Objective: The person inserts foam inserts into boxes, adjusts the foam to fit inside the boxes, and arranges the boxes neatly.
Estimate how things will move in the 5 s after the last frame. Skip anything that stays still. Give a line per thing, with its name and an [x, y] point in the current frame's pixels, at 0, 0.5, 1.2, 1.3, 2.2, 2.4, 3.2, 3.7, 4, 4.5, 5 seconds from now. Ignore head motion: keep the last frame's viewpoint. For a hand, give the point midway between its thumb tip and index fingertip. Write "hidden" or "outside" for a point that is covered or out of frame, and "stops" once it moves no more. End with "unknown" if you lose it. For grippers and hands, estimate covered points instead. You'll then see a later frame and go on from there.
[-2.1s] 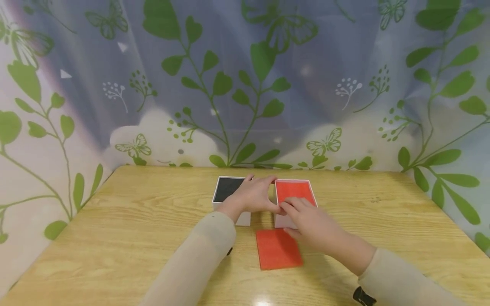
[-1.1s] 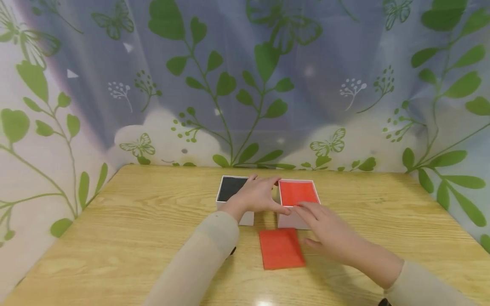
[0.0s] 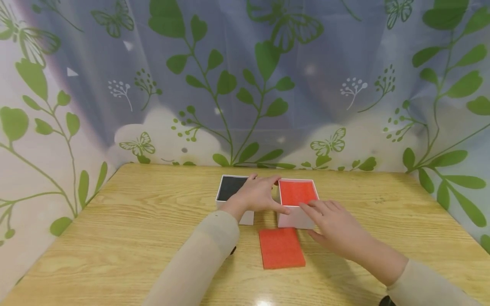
red square foam insert: [282, 248] [282, 248] [282, 248] [279, 249] [286, 253] [288, 254] [299, 250] [304, 225] [301, 209] [300, 205] [301, 201]
right hand: [301, 215] [299, 223] [279, 248] [276, 248] [275, 249] [278, 250] [289, 244] [296, 221] [294, 208] stops

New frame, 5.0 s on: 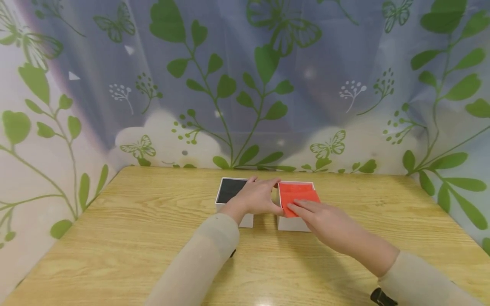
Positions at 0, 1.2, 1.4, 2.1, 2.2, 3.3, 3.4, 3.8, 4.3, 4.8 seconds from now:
right hand: [295, 212] [304, 208] [304, 206] [299, 214] [300, 213] [298, 208] [298, 208] stops

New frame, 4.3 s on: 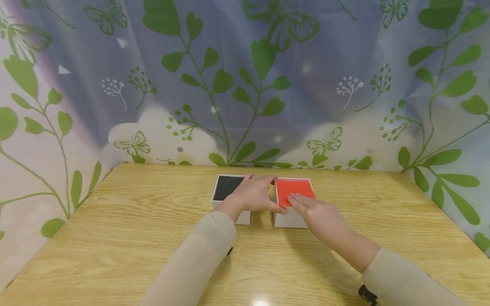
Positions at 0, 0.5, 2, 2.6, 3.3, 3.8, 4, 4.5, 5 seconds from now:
right hand: [293, 203] [293, 202] [291, 216] [309, 209] [283, 212] [280, 210] [280, 207] [275, 198] [285, 198]

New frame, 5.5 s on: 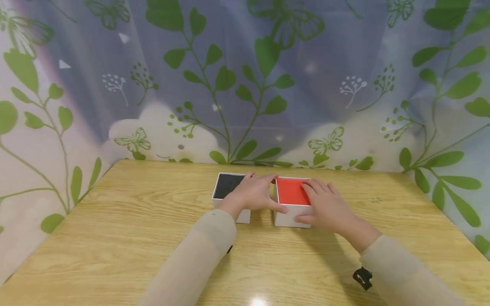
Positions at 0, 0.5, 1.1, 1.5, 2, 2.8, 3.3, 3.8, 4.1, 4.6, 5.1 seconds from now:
right hand: [296, 199] [302, 200] [304, 203] [281, 200] [275, 198] [279, 203] [280, 206] [284, 207] [303, 206] [303, 205] [300, 199]

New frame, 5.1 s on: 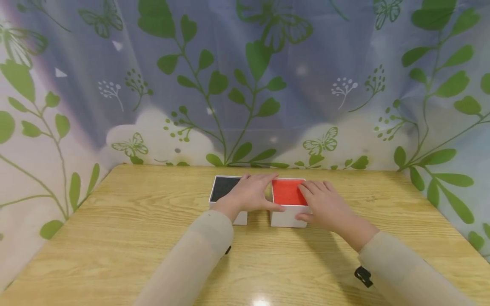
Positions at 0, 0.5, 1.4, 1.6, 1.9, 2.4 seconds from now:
right hand: [295, 200] [293, 201] [288, 199] [279, 198] [270, 197] [271, 200]

